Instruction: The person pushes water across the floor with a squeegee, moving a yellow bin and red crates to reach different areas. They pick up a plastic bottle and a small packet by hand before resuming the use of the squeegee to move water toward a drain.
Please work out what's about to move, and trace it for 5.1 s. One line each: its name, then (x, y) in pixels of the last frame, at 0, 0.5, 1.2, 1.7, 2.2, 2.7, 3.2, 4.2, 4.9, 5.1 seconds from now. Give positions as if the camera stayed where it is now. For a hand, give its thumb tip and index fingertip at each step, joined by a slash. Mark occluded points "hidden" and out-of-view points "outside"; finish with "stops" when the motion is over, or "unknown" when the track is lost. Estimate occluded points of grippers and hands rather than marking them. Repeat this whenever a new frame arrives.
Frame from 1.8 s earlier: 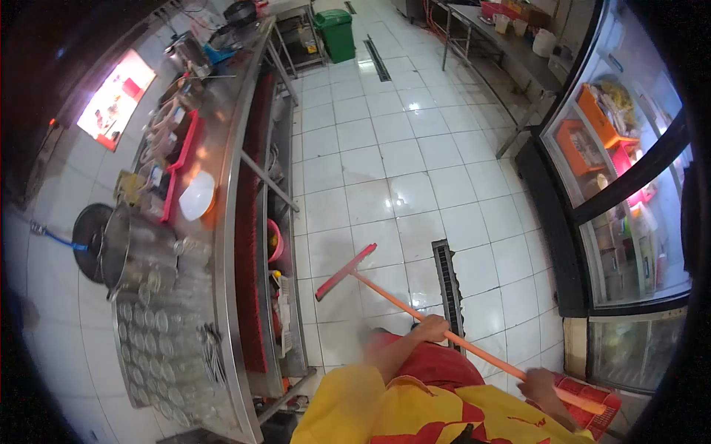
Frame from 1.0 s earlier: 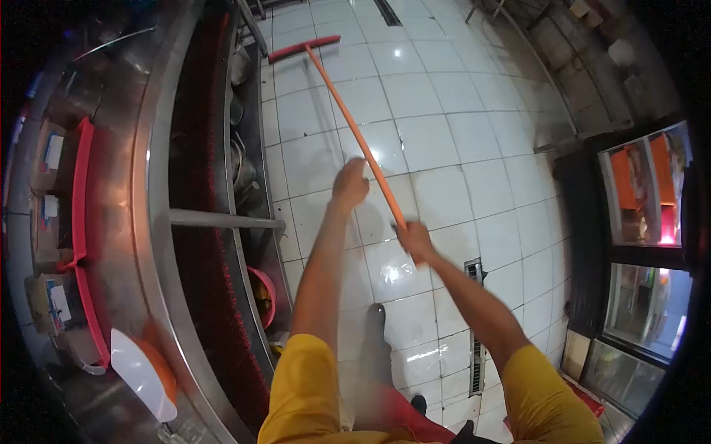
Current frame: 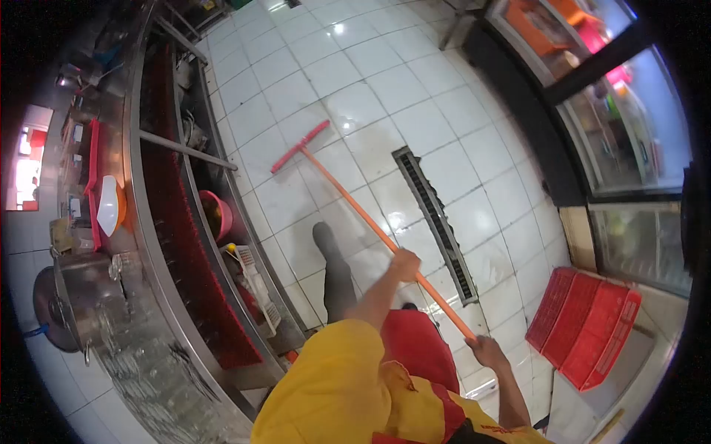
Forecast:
red floor squeegee with orange handle: (362, 213) (490, 327) (328, 120) (400, 201) (493, 372) (377, 224) (264, 174) (313, 189) (373, 277) (329, 230)
left hand: (410, 270)/(409, 268) (519, 401)/(519, 399) (362, 156)/(361, 154) (444, 274)/(440, 264) (511, 439)/(509, 429) (439, 309)/(439, 303) (303, 203)/(304, 201) (371, 220)/(371, 217) (456, 345)/(455, 344) (398, 295)/(396, 294)
right hand: (467, 337)/(475, 344) outside (390, 208)/(405, 216) (476, 323)/(478, 337) outside (471, 366)/(479, 375) (333, 243)/(334, 233) (417, 266)/(418, 254) (498, 392)/(507, 393) (436, 344)/(444, 344)

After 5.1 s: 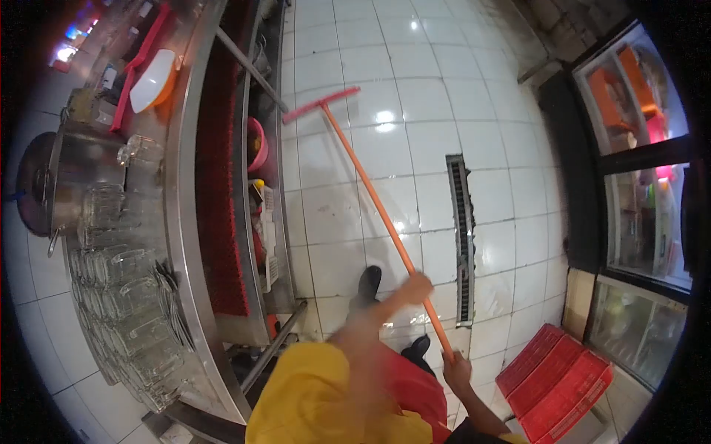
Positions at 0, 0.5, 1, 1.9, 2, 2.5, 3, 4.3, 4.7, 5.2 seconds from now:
red floor squeegee with orange handle: (377, 202) (363, 228) (439, 344) (361, 278) (374, 295) (462, 390) (430, 325) (446, 397) (399, 420) outside
left hand: (422, 292)/(421, 290) (392, 299)/(392, 296) (478, 420)/(480, 417) (385, 306)/(382, 305) (406, 326)/(403, 325) (501, 443)/outside (439, 340)/(441, 337) (464, 414)/(463, 414) (424, 428)/(424, 427) outside
right hand: (444, 353)/(451, 355) (419, 349)/(425, 353) outside (417, 342)/(419, 348) (439, 357)/(444, 363) outside (460, 404)/(460, 403) outside outside outside

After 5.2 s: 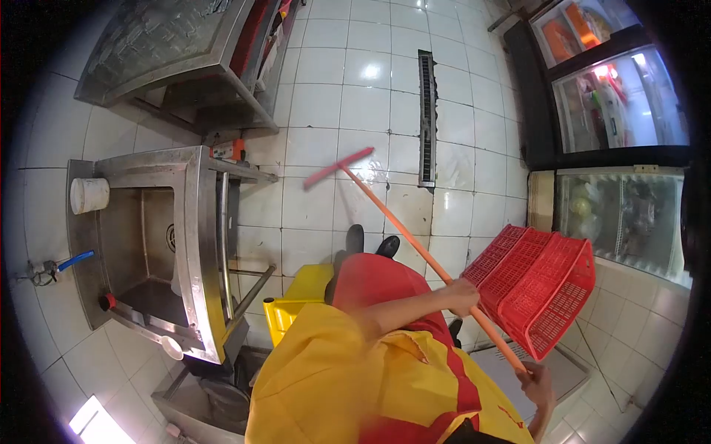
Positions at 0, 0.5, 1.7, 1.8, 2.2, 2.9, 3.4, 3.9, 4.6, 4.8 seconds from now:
red floor squeegee with orange handle: (413, 241) (357, 213) (404, 218) (418, 226) (453, 260) (479, 278) (484, 210) (518, 284) (481, 292) (476, 326)
left hand: (465, 306)/(462, 303) (400, 257)/(396, 254) (448, 242)/(434, 247) (463, 250)/(449, 255) (489, 295)/(475, 293) (491, 331)/(484, 324) (467, 242)/(467, 238) (503, 325)/(502, 320) (462, 346)/(463, 342) (461, 398)/(466, 392)
right hand: (520, 369)/(521, 364) (455, 319)/(457, 313) (505, 318)/(506, 305) (525, 325)/(524, 313) (552, 360)/(558, 347) (522, 404)/(530, 397) (509, 313)/(505, 306) (532, 378)/(531, 375) (469, 390)/(468, 386) (458, 435)/(455, 440)

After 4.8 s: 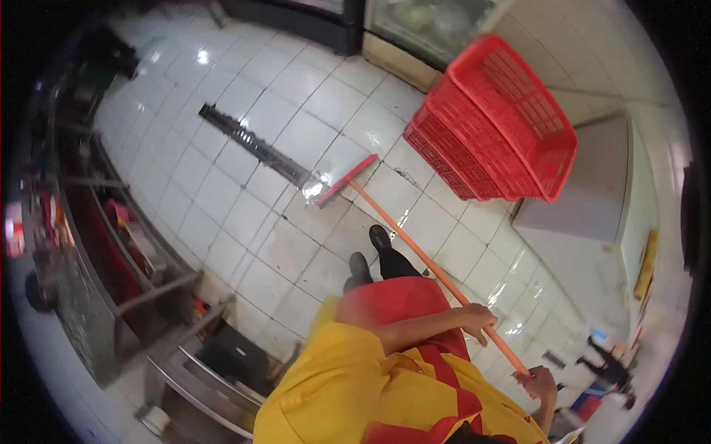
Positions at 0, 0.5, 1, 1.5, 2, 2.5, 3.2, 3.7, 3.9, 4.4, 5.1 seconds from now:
red floor squeegee with orange handle: (422, 255) (396, 222) (380, 215) (397, 204) (378, 211) (395, 229) (476, 326) (476, 360) (451, 375) (399, 373) (386, 358)
yellow lidded bin: (325, 312) (333, 369) (320, 369) (268, 332) (181, 266) (165, 252) hidden hidden hidden hidden hidden
stack of red plastic crates: (493, 127) (493, 127) (493, 127) (493, 127) (493, 127) (493, 127) (493, 127) (490, 120) (493, 129) (510, 218) (508, 255)
left hand: (481, 335)/(484, 322) (354, 393)/(359, 401) (361, 379)/(356, 380) (271, 357)/(269, 347) (181, 298)/(181, 290) (188, 269)/(191, 265) (441, 192)/(442, 191) (526, 190)/(529, 185) (512, 194)/(515, 193) (490, 293)/(492, 294) (509, 206)/(507, 205)
right hand: (516, 372)/(520, 377) (473, 260)/(484, 260) (459, 225)/(472, 225) (481, 235)/(492, 229) (448, 256)/(465, 255) (434, 273)/(454, 278) (469, 373)/(471, 381) (426, 404)/(416, 411) (397, 401)/(385, 404) (344, 365)/(333, 367) (340, 348)/(328, 350)

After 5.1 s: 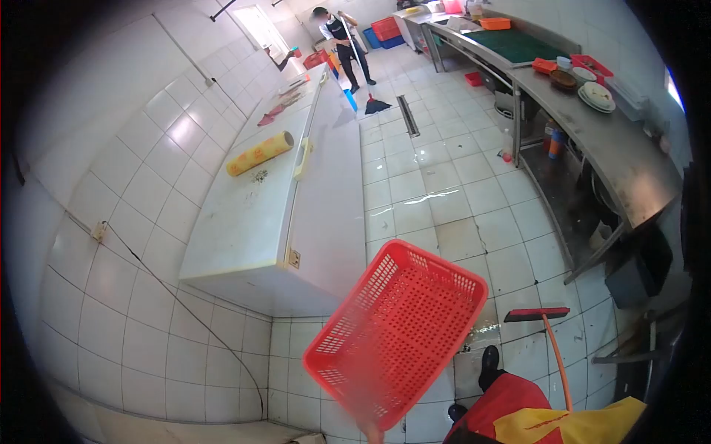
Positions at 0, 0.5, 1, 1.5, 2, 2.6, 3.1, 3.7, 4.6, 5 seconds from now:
red floor squeegee with orange handle: (558, 357) (554, 327) (544, 300) (540, 262) (489, 178) (397, 289) (385, 432) outside outside (380, 414)
stack of red plastic crates: (396, 333) (418, 289) (423, 216) (427, 90) stops
left hand: (362, 407)/(361, 399) (419, 345)/(402, 347) (421, 239)/(411, 243) (429, 148)/(434, 151) (437, 301)/(436, 308) (455, 377)/(460, 378) (392, 389)/(377, 391) outside outside (403, 383)/(401, 382)
right hand: (566, 411)/(573, 414) (564, 341)/(571, 344) (554, 307)/(563, 312) (557, 320)/(567, 327) (534, 196)/(540, 196) (442, 247)/(442, 240) (380, 367)/(376, 362) (276, 421)/(272, 416) outside (406, 332)/(415, 312)

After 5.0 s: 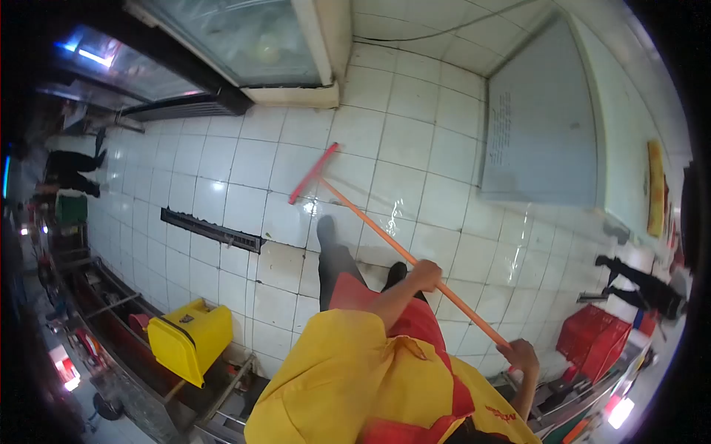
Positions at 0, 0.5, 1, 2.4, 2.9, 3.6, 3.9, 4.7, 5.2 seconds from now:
red floor squeegee with orange handle: (398, 248) (426, 261) (293, 171) (466, 185) (408, 105) (477, 321) (494, 319) (434, 116) (407, 84)
left hand: (430, 282)/(430, 278) (460, 302)/(458, 299) (309, 186)/(308, 186) (467, 235)/(468, 232) (397, 135)/(398, 136) (459, 344)/(458, 339) (463, 319)/(462, 315) (411, 138)/(410, 137) (393, 118)/(396, 116)
right hand: (499, 346)/(507, 353) (533, 375)/(542, 380) (380, 217)/(386, 218) (508, 323)/(507, 323) (414, 205)/(415, 201) (486, 434)/(488, 433) (503, 438)/(504, 441) (440, 244)/(448, 242) (407, 191)/(413, 193)

